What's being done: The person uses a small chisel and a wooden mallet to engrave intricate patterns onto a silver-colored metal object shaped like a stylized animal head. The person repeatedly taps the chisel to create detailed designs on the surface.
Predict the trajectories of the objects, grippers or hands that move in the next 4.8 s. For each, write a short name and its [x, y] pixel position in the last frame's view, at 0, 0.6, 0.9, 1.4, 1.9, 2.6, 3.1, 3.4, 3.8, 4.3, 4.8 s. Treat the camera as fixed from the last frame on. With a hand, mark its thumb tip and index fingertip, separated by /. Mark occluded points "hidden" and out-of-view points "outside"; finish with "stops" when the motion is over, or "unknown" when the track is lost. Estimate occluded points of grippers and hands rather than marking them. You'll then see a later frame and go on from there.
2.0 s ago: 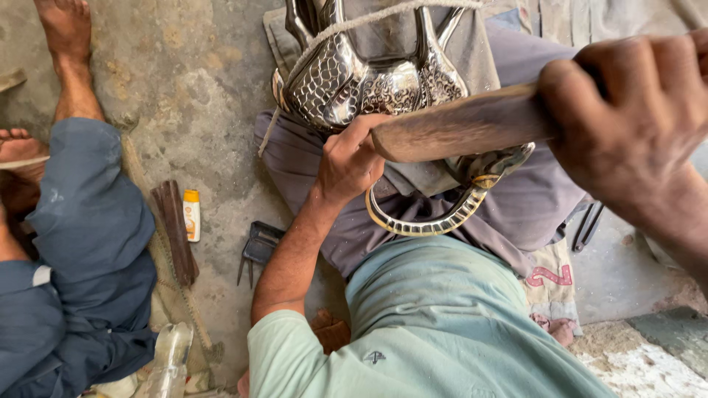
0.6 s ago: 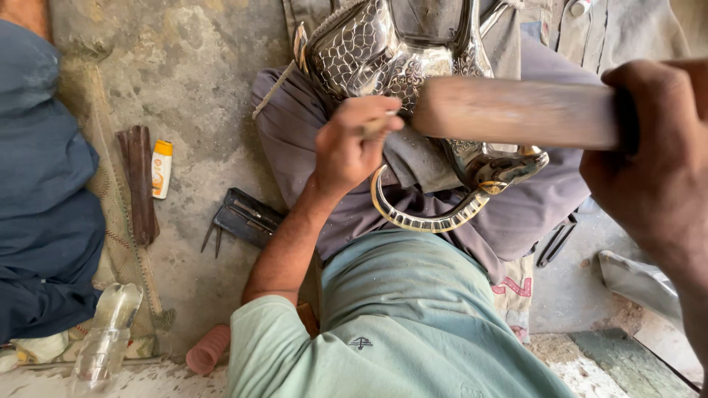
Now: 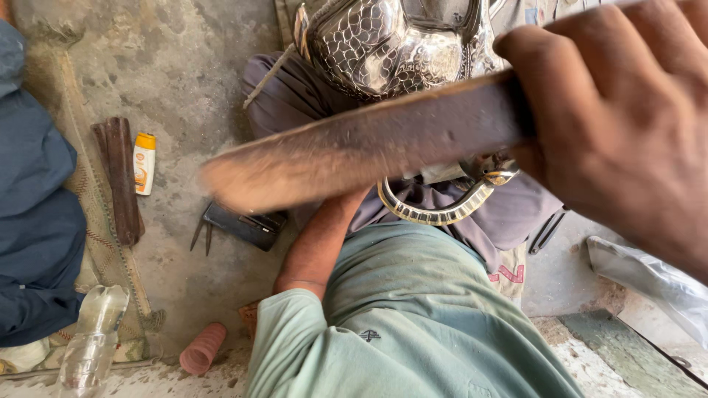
wooden mallet stick: [442, 125] [414, 122] [414, 134] [403, 142] [417, 130] [416, 204] [666, 52] [646, 119] [641, 121] [636, 118] [651, 108]
small engraving chisel: hidden hidden hidden hidden hidden [390, 135] [319, 141] [329, 148] [342, 129] [343, 120] [376, 100]
left hand: [396, 128]/[385, 115] [411, 128]/[406, 110] [407, 125]/[404, 109] [406, 119]/[400, 112] [410, 120]/[398, 118] [414, 121]/[397, 121] [340, 140]/[319, 133] [340, 144]/[321, 136] [352, 128]/[331, 113] [360, 117]/[327, 97] [391, 101]/[361, 80]
right hand: [523, 116]/[526, 47] [464, 114]/[462, 79] [456, 103]/[470, 91] [417, 110]/[463, 84] [458, 96]/[473, 84] [480, 112]/[487, 91] [609, 124]/[623, 114] [592, 151]/[607, 148] [596, 144]/[610, 140] [590, 145]/[606, 141] [612, 124]/[632, 119]

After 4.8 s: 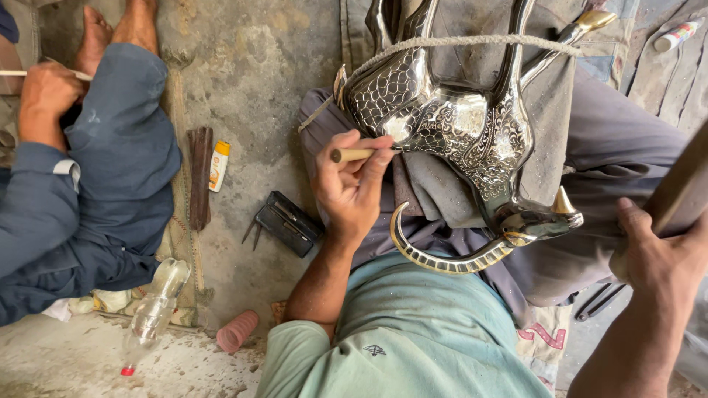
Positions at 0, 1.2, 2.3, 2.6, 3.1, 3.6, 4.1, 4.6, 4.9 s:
wooden mallet stick: [679, 197] [446, 189] [436, 211] [427, 216] [404, 207] [370, 190] [471, 169] [381, 246] [431, 201]
small engraving chisel: [366, 153] hidden [382, 156] [385, 155] hidden hidden hidden [380, 172] [382, 167]
left hand: [381, 154]/[355, 135] [412, 159]/[393, 137] [412, 169]/[396, 150] [404, 160]/[396, 146] [396, 158]/[394, 147] [400, 164]/[395, 151] [395, 159]/[381, 148] [403, 162]/[387, 157] [401, 161]/[384, 149]
right hand: [632, 206]/[658, 205] [508, 162]/[479, 130] [485, 171]/[458, 144] [491, 163]/[469, 141] [440, 167]/[443, 135] [411, 148]/[412, 138] [521, 156]/[544, 134] [468, 164]/[481, 164] [475, 160]/[501, 160]

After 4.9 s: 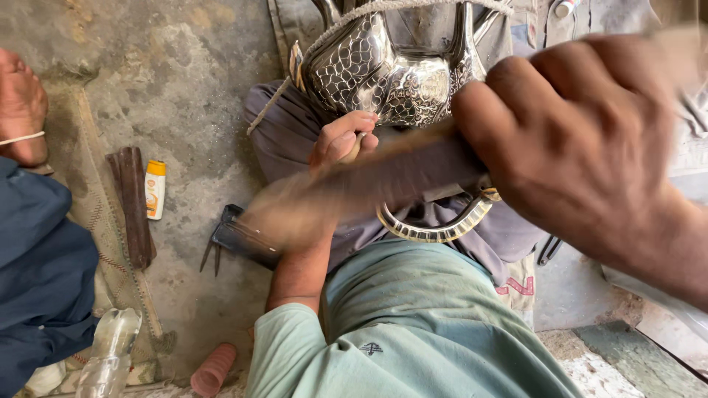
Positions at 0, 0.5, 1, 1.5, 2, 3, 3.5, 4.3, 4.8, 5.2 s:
wooden mallet stick: [426, 164] [442, 137] [428, 137] [436, 152] [416, 183] [614, 69] [643, 50] [609, 62] [619, 63] [563, 80]
small engraving chisel: [355, 147] [358, 144] [361, 142] [364, 139] [364, 145] [449, 88] [451, 86] [457, 85] [464, 86] [459, 80]
left hand: [372, 138]/[354, 128] [372, 142]/[359, 123] [367, 130]/[356, 118] [379, 148]/[363, 132] [386, 137]/[385, 122] [459, 106]/[461, 73] [455, 104]/[455, 70] [455, 106]/[462, 71] [457, 104]/[470, 70] [450, 105]/[476, 63]
right hand: [463, 111]/[491, 105] [487, 107]/[511, 95] [461, 124]/[456, 92] [471, 87]/[500, 69] [468, 93]/[479, 83] [635, 94]/[686, 45] [644, 87]/[676, 36] [632, 78]/[643, 47] [625, 84]/[632, 64] [612, 88]/[608, 70]

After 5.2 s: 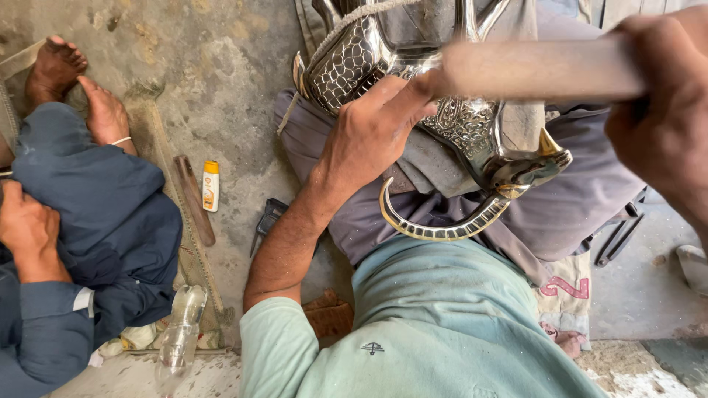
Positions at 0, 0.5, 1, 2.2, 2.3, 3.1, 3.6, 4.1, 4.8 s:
wooden mallet stick: [570, 70] [659, 39] [604, 26] [591, 41] [590, 44] [581, 66] [650, 55] [580, 83] [545, 34]
small engraving chisel: [434, 86] [446, 82] [391, 74] [439, 68] [442, 67] [439, 80] [447, 78] [421, 72] [388, 77]
left hand: [432, 111]/[443, 70] [424, 104]/[440, 66] [410, 91]/[388, 57] [421, 92]/[429, 55] [422, 93]/[426, 57] [422, 97]/[434, 64] [423, 101]/[440, 64] [421, 96]/[424, 59] [412, 92]/[398, 57]
right hand: [635, 75]/[624, 54] [643, 78]/[635, 62] [643, 74]/[640, 55] [635, 74]/[643, 56] [634, 75]/[641, 58] [617, 92]/[629, 71] [620, 99]/[624, 73] [625, 111]/[624, 81] [626, 70]/[665, 31]

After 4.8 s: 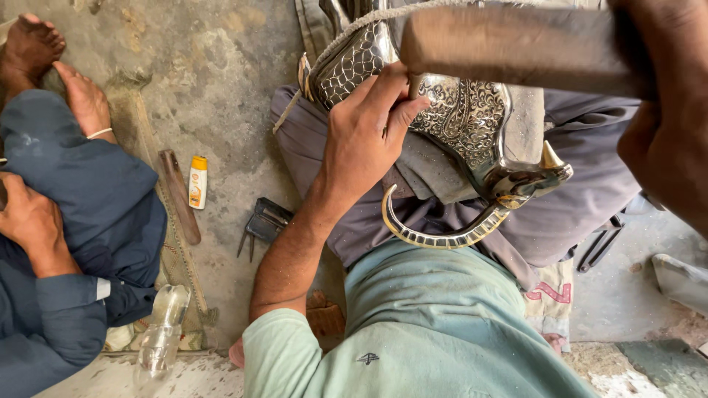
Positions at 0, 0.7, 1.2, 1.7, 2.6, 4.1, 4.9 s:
wooden mallet stick: [553, 50] [561, 54] [561, 28] [523, 26] [566, 32] [602, 29] [619, 38]
small engraving chisel: [405, 84] [418, 90] [384, 85] [391, 82] [408, 84] [410, 81] [418, 75]
left hand: [428, 101]/[418, 65] [433, 97]/[421, 69] [407, 97]/[386, 74] [413, 92]/[398, 93] [427, 99]/[410, 79] [418, 106]/[404, 63] [420, 100]/[407, 63]
right hand: [629, 92]/[667, 57] [630, 90]/[665, 59] [644, 77]/[686, 48] [644, 74]/[686, 47] [653, 64]/[689, 40] [652, 62]/[679, 42] [649, 74]/[668, 56]

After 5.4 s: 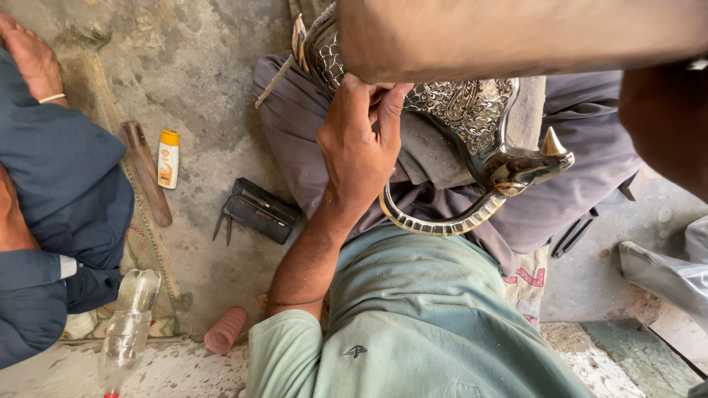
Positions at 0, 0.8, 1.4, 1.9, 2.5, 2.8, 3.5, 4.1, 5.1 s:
wooden mallet stick: [531, 33] [516, 23] [529, 25] [565, 15] [527, 28] [562, 11] [527, 35] [646, 54] [626, 168]
small engraving chisel: [382, 87] [392, 78] [395, 80] [400, 78] [400, 84] [400, 80] [353, 101] [315, 118] [289, 161]
left hand: [407, 86]/[389, 71] [413, 86]/[398, 75] [418, 87]/[401, 73] [420, 84]/[403, 68] [421, 88]/[406, 67] [422, 86]/[406, 71] [415, 92]/[400, 80] [350, 115]/[319, 100] [310, 157]/[288, 149]
right hand: [638, 64]/[655, 49] [644, 56]/[658, 43] [642, 51]/[651, 40] [637, 47]/[642, 36] [633, 53]/[633, 44] [630, 46]/[630, 37] [636, 51]/outside [646, 79]/[697, 43] [573, 178]/[581, 179]

